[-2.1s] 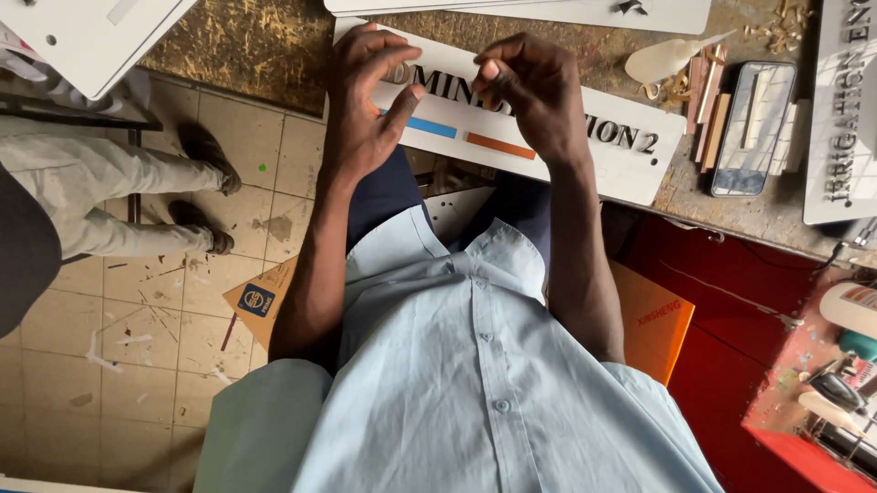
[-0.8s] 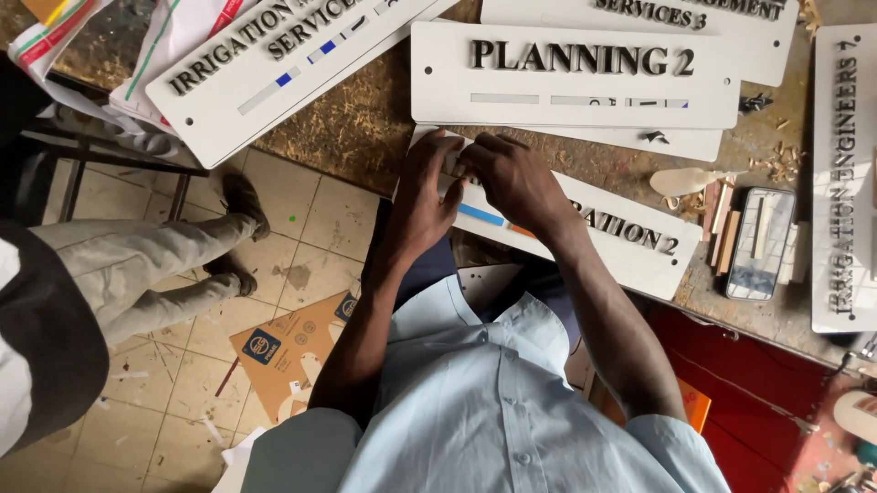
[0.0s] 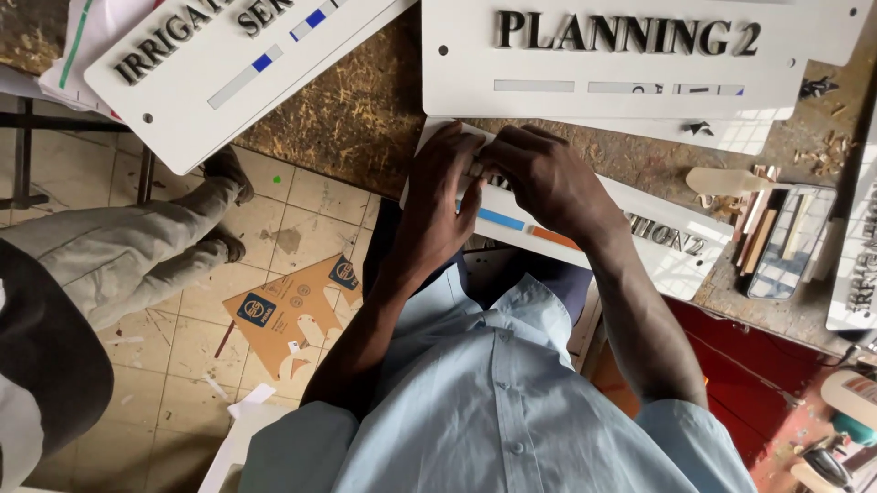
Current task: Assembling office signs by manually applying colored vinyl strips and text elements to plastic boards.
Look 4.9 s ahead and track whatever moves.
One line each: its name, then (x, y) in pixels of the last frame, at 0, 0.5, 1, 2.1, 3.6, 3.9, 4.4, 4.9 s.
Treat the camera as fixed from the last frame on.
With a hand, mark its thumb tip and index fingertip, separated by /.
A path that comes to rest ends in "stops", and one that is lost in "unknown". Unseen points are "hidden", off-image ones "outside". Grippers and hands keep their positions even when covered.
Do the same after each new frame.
small tan masking paper scrap: hidden hidden hidden hidden hidden (504, 166) (489, 154) (497, 144)
left hand: (480, 182)/(482, 142) (483, 180)/(484, 141) (482, 178)/(484, 143) (482, 180)/(482, 143) (474, 187)/(484, 149) (473, 179)/(490, 154) (479, 157)/(484, 161) (480, 154)/(485, 150)
right hand: (492, 169)/(490, 171) (491, 168)/(489, 167) (498, 164)/(493, 169) (508, 162)/(495, 170) (528, 173)/(519, 174) (527, 163)/(519, 167) (507, 146)/(499, 151) (537, 154)/(536, 148)

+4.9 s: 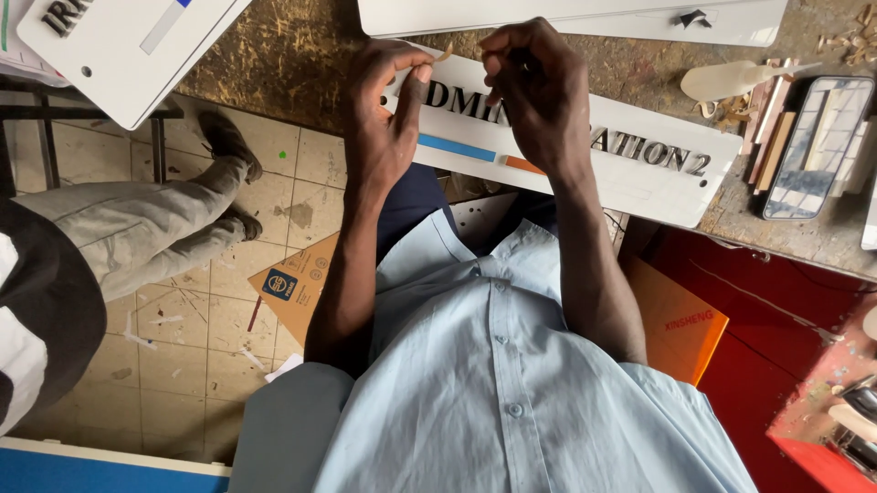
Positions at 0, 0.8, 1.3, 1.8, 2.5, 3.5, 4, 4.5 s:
small tan masking paper scrap: (443, 55) (445, 164) (498, 160) (509, 147) hidden hidden hidden hidden
left hand: (424, 68)/(431, 65) (441, 174)/(443, 154) (432, 107)/(430, 96) (436, 69)/(416, 84) (525, 98)/(513, 105) (537, 88)/(526, 90) (394, 104)/(397, 70) (403, 99)/(391, 68)
right hand: (482, 57)/(485, 53) (447, 170)/(441, 164) (502, 164)/(495, 153) (506, 160)/(500, 134) (732, 161)/(761, 128) (864, 111)/outside (510, 104)/(504, 93) (411, 79)/(416, 90)

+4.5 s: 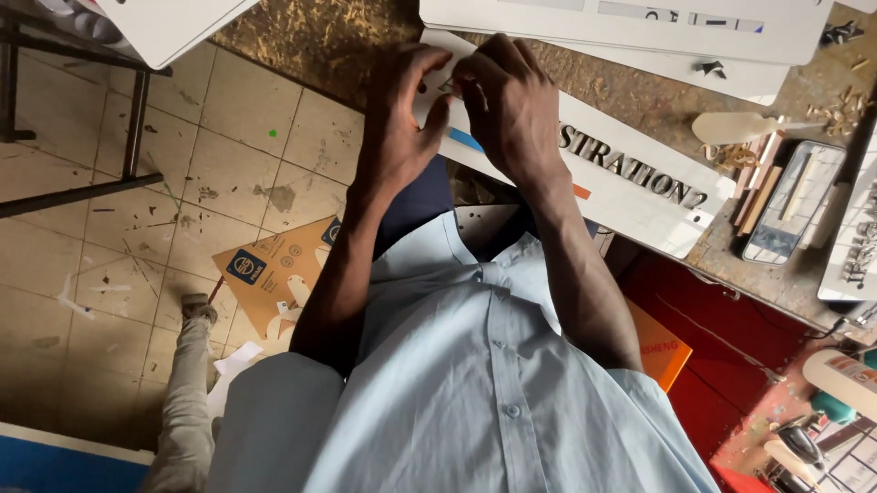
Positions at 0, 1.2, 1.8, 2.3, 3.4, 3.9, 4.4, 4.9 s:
right hand: (459, 75)/(464, 86) (463, 83)/(459, 85) (476, 116)/(476, 112) (461, 87)/(464, 90) (462, 85)/(449, 74) (479, 39)/(474, 43) (464, 82)/(444, 76) (485, 76)/(459, 62)

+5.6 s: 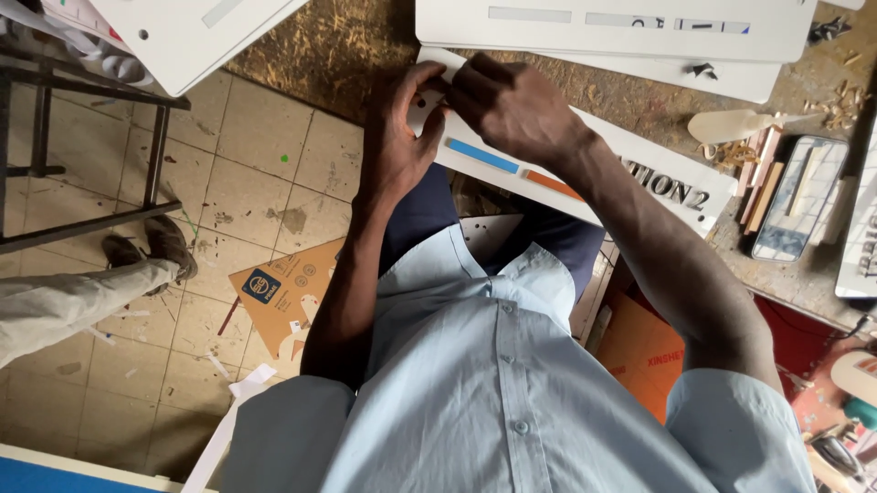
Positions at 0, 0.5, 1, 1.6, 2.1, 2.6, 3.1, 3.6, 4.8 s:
left hand: (445, 104)/(443, 68) (444, 105)/(443, 68) (445, 107)/(443, 69) (447, 112)/(446, 74) (445, 100)/(453, 106) (437, 93)/(442, 103) (437, 97)/(442, 102) (431, 110)/(442, 76) (576, 137)/(586, 133)
right hand: (458, 74)/(449, 59) (455, 93)/(453, 91) (453, 96)/(449, 99) (456, 93)/(449, 93) (473, 88)/(464, 85) (497, 78)/(488, 71) (463, 92)/(452, 87) (457, 88)/(447, 92) (762, 196)/(760, 187)

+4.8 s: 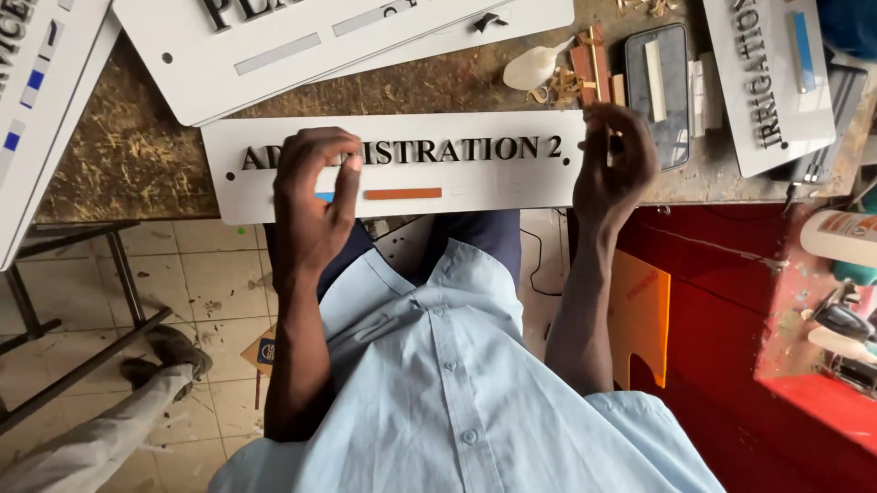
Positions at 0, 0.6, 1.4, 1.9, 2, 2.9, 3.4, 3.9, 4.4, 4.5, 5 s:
white ADMINISTRATION 2 sign: (397, 164) (397, 164) (389, 173) (379, 169) (372, 164) (531, 28) (744, 46) (762, 21) (779, 13) (777, 14) outside
left hand: (352, 155)/(360, 148) (436, 220)/(435, 129) (415, 226)/(421, 128) (401, 228)/(406, 142) (397, 233)/(418, 147) (541, 222)/(538, 209) (704, 147)/(726, 87) (724, 109)/(738, 41) (719, 109)/(728, 46) (720, 110)/(731, 48) (731, 106)/(739, 59)
right hand: (598, 119)/(589, 112) (610, 90)/(600, 75) (521, 164)/(531, 132) (586, 170)/(591, 132) (587, 171)/(574, 145) (751, 232)/(746, 194) (781, 223)/(785, 197) (809, 167)/(803, 146) (801, 165)/(830, 156) (797, 165)/(826, 158) (810, 167)/(808, 160)

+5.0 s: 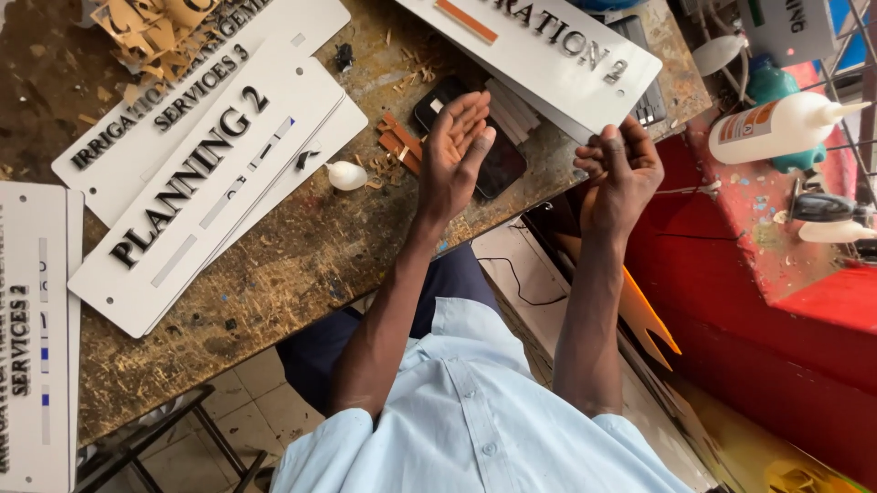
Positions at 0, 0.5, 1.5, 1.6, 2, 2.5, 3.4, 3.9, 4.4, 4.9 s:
white ADMINISTRATION 2 sign: (507, 21) (398, 55) (474, 44) (478, 39) (512, 37) (486, 15) stops
white PLANNING 2 sign: (207, 185) (207, 185) (207, 185) (207, 185) (207, 185) (207, 185) (163, 217) (178, 208) (195, 226) (164, 333)
left hand: (491, 134)/(480, 96) (444, 148)/(425, 114) (505, 125)/(474, 81) (510, 123)/(468, 84) (526, 122)/(484, 80) (512, 145)/(497, 103) (128, 325)/(78, 329) (140, 317)/(68, 324) (129, 364)/(69, 382) (87, 460)/(59, 463)
right hand: (609, 132)/(616, 122) (490, 207)/(498, 186) (559, 162)/(565, 135) (566, 155)/(570, 131) (584, 144)/(595, 120) (593, 148)/(605, 135) (219, 271)/(217, 253) (228, 260)/(226, 248) (251, 241)/(262, 191) (262, 284)/(275, 273)

